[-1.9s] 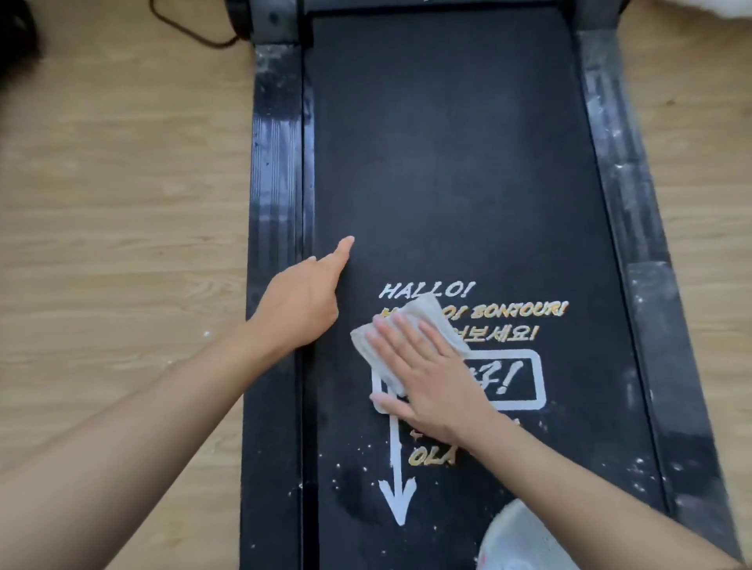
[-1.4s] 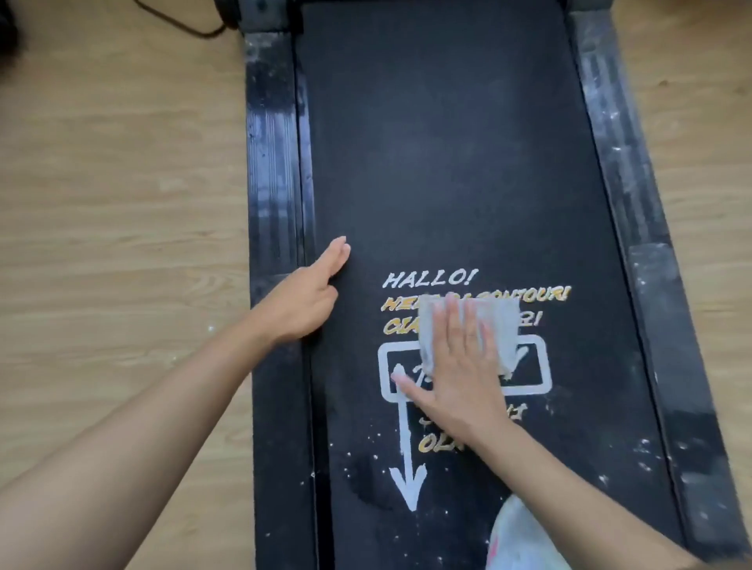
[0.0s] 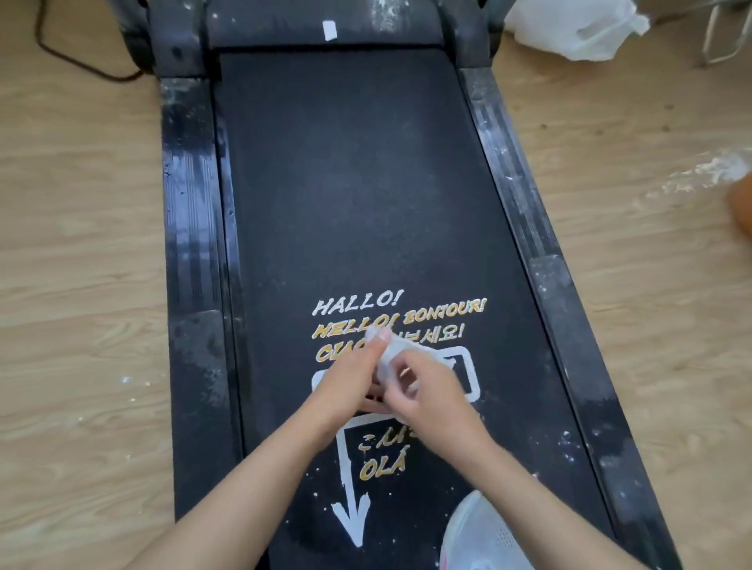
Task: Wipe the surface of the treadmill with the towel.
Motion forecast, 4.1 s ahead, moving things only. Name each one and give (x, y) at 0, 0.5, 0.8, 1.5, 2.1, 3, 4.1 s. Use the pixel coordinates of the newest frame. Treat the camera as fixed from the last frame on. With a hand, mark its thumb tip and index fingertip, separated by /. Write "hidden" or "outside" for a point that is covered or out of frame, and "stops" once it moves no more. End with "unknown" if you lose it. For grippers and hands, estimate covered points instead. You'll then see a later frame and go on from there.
small white towel: (392, 353) (388, 326) (388, 305) (391, 298) (381, 276) (373, 250) (385, 272)
left hand: (392, 336)/(402, 372) (364, 310)/(382, 297) (356, 294)/(355, 278) (367, 305)/(382, 290) (353, 268)/(367, 229) (339, 263)/(343, 234) (371, 195)/(359, 229)
right hand: (388, 381)/(394, 386) (422, 323)/(404, 337) (434, 293)/(422, 284) (410, 303)/(415, 296) (424, 278)/(399, 282) (408, 246)/(421, 231) (421, 339)/(418, 302)

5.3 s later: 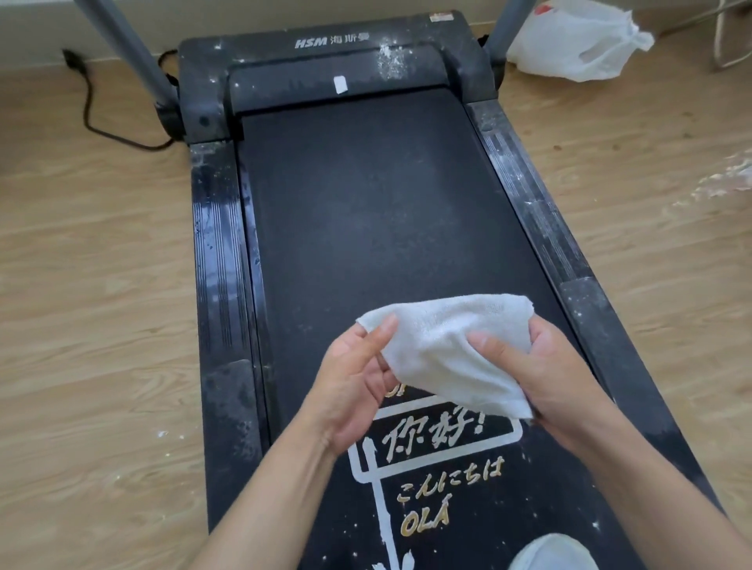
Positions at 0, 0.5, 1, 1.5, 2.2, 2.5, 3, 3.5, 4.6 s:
small white towel: (458, 347) (432, 329) (428, 327) (427, 300) (423, 347) (418, 343) (413, 324) (404, 319) (345, 357)
left hand: (400, 325)/(410, 315) (386, 321)/(362, 305) (376, 324)/(366, 303) (348, 261)/(336, 292) (388, 286)/(403, 320) (410, 300)/(398, 316) (382, 301)/(364, 309) (377, 305)/(354, 308) (266, 404)/(238, 360)
right hand: (473, 332)/(468, 316) (512, 313)/(497, 308) (519, 304)/(518, 289) (559, 264)/(538, 280) (428, 300)/(432, 300) (468, 294)/(455, 287) (480, 312)/(478, 298) (468, 338)/(454, 316) (322, 377)/(316, 334)

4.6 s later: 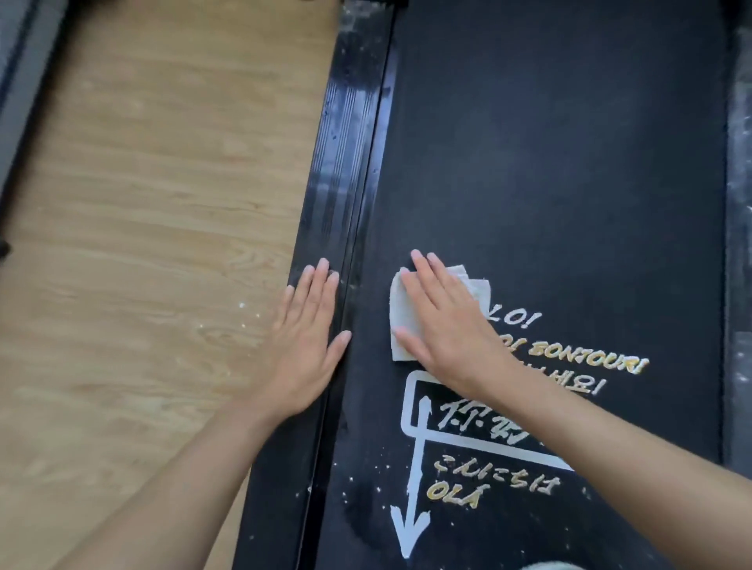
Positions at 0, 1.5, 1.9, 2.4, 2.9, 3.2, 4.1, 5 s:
small white towel: (435, 311) (422, 339) (377, 488) outside (404, 413) (398, 536) (491, 349) outside
left hand: (343, 324)/(329, 272) (340, 334)/(328, 269) (305, 493)/(296, 385) (303, 512)/(292, 383) (306, 502)/(294, 382) (304, 502)/(292, 383) (356, 529)/(335, 392) (358, 543)/(351, 407)
right hand: (405, 323)/(412, 275) (383, 350)/(399, 297) (340, 491)/(356, 437) outside/(325, 553) (368, 412)/(390, 366) (349, 526)/(371, 473) (423, 340)/(479, 297) outside

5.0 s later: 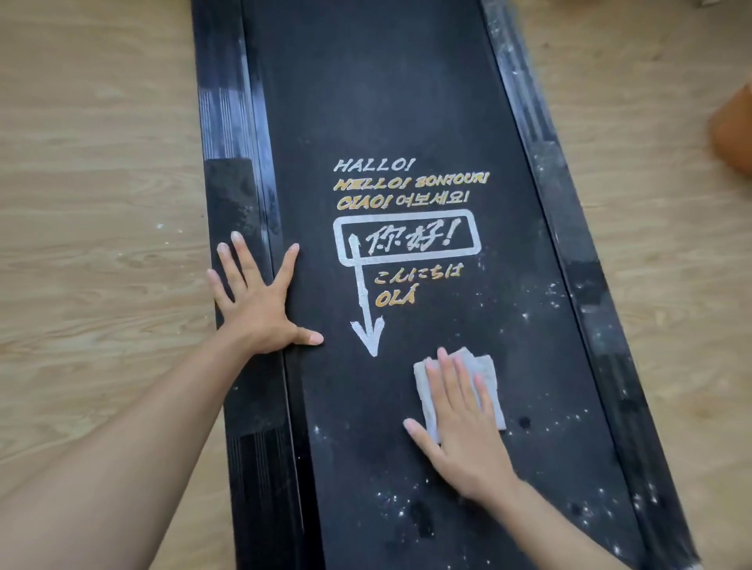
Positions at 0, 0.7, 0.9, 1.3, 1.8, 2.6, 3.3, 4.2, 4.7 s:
small white towel: (458, 394) (507, 396) (489, 232) (525, 398) (528, 236) (563, 378) (519, 336) (520, 138) (510, 177)
right hand: (411, 423)/(435, 363) (462, 431)/(479, 369) (440, 234)/(470, 195) (472, 430)/(492, 368) (478, 257)/(505, 210) (513, 400)/(536, 345) (476, 358)/(495, 306) (532, 158)/(534, 151) (465, 169)/(499, 151)

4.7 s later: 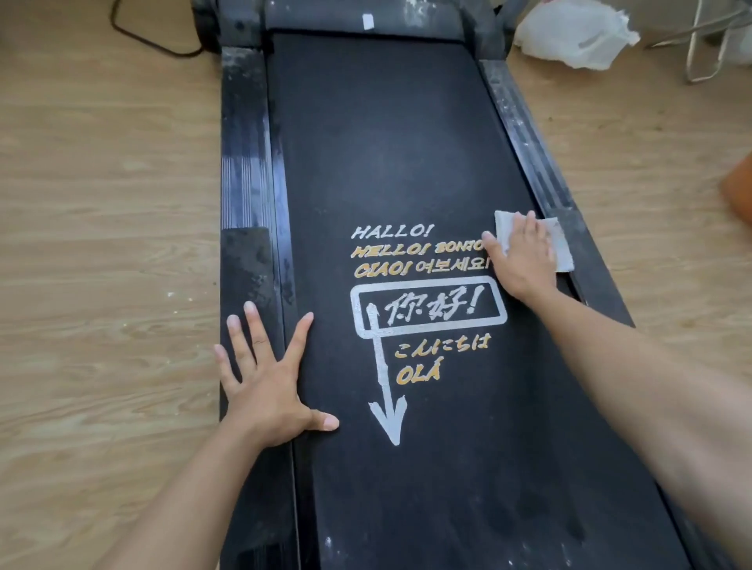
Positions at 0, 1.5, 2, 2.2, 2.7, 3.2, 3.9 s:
small white towel: (532, 242) (352, 256) (461, 246) (321, 287) (547, 293) (434, 308) (353, 353)
left hand: (345, 427)/(304, 310) (346, 427)/(307, 312) (346, 428)/(283, 307) (331, 432)/(251, 315) (264, 458)/(251, 320) stops
right hand: (485, 235)/(518, 217) (335, 268)/(327, 233) (424, 245)/(448, 228) (290, 314)/(289, 269) (495, 285)/(532, 266) (416, 326)/(406, 287) (338, 384)/(328, 335)

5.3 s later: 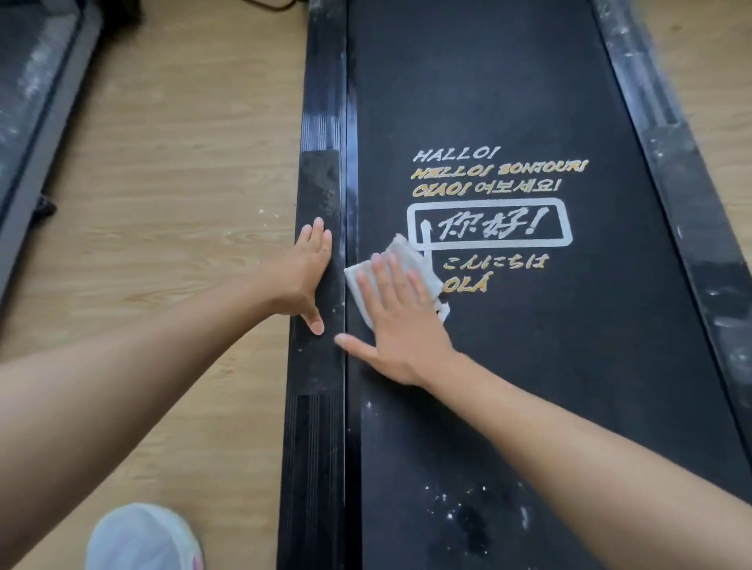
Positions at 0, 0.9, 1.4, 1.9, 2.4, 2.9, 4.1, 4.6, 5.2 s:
small white towel: (394, 282) (386, 310) (651, 332) (487, 353) (501, 324) (684, 360) (433, 376) (400, 348) (351, 389)
left hand: (324, 332)/(322, 223) (326, 333)/(324, 225) (318, 339)/(318, 229) (323, 337)/(325, 230) (320, 340)/(322, 229) (330, 334)/(328, 226) (445, 362)/(412, 364) (389, 317)/(366, 331) (432, 318)/(407, 311)
right hand: (344, 333)/(370, 267) (327, 371)/(356, 295) (567, 317)/(638, 292) (441, 404)/(459, 332) (428, 348)/(484, 291) (607, 366)/(650, 321) (427, 325)/(427, 335) (413, 312)/(410, 322) (379, 418)/(380, 358)

